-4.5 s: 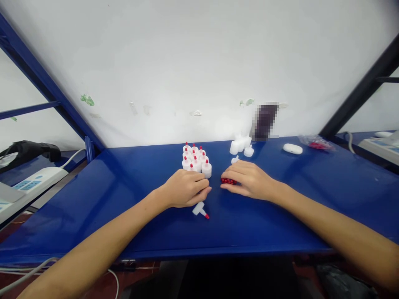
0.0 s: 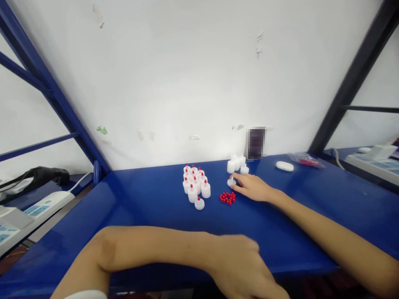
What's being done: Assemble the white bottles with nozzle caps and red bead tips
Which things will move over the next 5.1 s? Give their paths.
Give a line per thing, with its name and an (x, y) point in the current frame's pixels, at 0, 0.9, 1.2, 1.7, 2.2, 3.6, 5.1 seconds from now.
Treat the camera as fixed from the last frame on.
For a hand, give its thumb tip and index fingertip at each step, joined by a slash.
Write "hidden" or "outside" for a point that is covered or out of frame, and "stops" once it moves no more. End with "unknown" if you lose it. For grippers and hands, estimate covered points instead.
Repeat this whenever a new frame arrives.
white nozzle cap: (231, 182) (232, 182) (237, 177) (240, 180) (242, 187) (242, 188) (219, 204)
right hand: (232, 185)/(232, 183) (233, 186)/(233, 183) (236, 176)/(241, 184) (238, 185)/(236, 185) (236, 194)/(232, 195) (235, 199)/(234, 198) (220, 214)/(208, 203)

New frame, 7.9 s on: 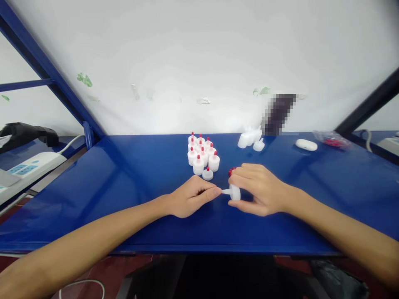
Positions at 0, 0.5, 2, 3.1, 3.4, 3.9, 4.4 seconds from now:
white nozzle cap: (234, 192) (230, 187) (208, 166) (206, 166) (207, 170) stops
red bead tip: (218, 187) (217, 185) (203, 163) (200, 161) (203, 164) (207, 164) (208, 164)
left hand: (222, 190)/(201, 201) (221, 190)/(208, 200) (204, 165)/(202, 168) (201, 165)/(201, 165) (202, 165)/(203, 165) (207, 172)/(211, 168) (225, 191)/(231, 173)
right hand: (229, 202)/(234, 193) (225, 196)/(232, 187) (269, 136)/(265, 139) (258, 150)/(257, 144) (255, 149)/(257, 144) (256, 148)/(257, 143) (247, 150)/(249, 144)

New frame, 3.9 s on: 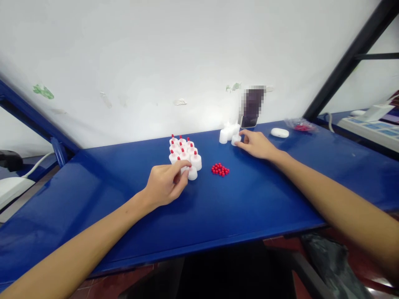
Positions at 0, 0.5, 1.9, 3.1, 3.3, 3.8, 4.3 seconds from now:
white nozzle cap: (236, 139) (232, 142) (224, 156) (217, 153) (216, 153) (219, 150) (216, 155)
red bead tip: hidden hidden (205, 185) (212, 208) (210, 208) (209, 200) (205, 195)
left hand: (188, 174)/(192, 169) (209, 189)/(213, 170) (206, 191)/(207, 186) (209, 208)/(214, 211) (208, 208)/(213, 211) (205, 203)/(209, 202) (202, 198)/(211, 195)
right hand: (236, 142)/(237, 137) (227, 146)/(228, 140) (225, 162)/(228, 156) (221, 159)/(217, 149) (221, 159)/(216, 148) (224, 156)/(218, 146) (220, 161)/(215, 152)

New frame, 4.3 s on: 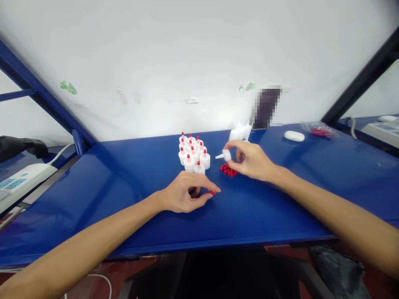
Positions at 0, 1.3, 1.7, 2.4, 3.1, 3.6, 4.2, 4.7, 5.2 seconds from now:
white nozzle cap: (226, 154) (220, 178) (222, 181) (223, 182) (220, 185) (213, 180) (197, 160) stops
white nozzle cap: hidden (245, 143) (245, 143) (245, 143) (245, 143) (245, 143) (245, 143) (246, 141) (231, 150)
red bead tip: (213, 193) hidden (210, 179) (212, 181) (208, 183) (200, 169) (191, 154) (194, 152) (194, 152)
left hand: (210, 196)/(219, 194) (210, 174)/(203, 192) (210, 183)/(203, 192) (210, 186)/(203, 194) (209, 187)/(202, 195) (202, 172)/(200, 183) (191, 159)/(193, 156) (194, 172)/(200, 171) (214, 196)/(218, 193)
right hand: (229, 160)/(224, 151) (219, 186)/(220, 175) (217, 189)/(224, 177) (218, 187)/(227, 180) (213, 192)/(219, 184) (208, 188)/(215, 176) (251, 140)/(254, 145) (242, 145)/(246, 140) (228, 155)/(229, 154)

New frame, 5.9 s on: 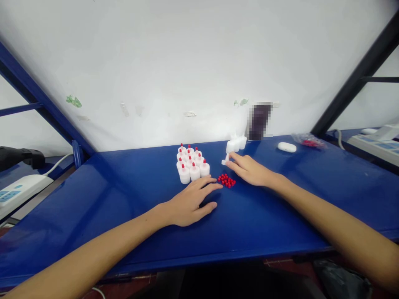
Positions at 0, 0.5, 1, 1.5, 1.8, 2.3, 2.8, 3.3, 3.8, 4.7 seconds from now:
white nozzle cap: (225, 162) (226, 163) (232, 161) (226, 162) (222, 167) (223, 169) (221, 173) (218, 194) (217, 187) (212, 182)
red bead tip: hidden hidden (216, 197) (207, 199) (202, 200) (193, 203) (200, 202) (207, 202) (207, 189) (210, 190)
left hand: (216, 205)/(224, 188) (216, 206)/(229, 187) (210, 195)/(218, 198) (210, 197)/(217, 194) (207, 201)/(210, 193) (190, 209)/(202, 204) (196, 199)/(200, 201) (203, 206)/(208, 206) (209, 189)/(206, 183) (211, 188)/(208, 183)
right hand: (226, 162)/(229, 166) (224, 165)/(229, 168) (230, 159)/(235, 166) (225, 170)/(224, 159) (225, 175)/(222, 163) (224, 176)/(223, 165) (223, 180)/(220, 168) (221, 199)/(219, 191) (218, 195)/(220, 186) (215, 191)/(205, 180)

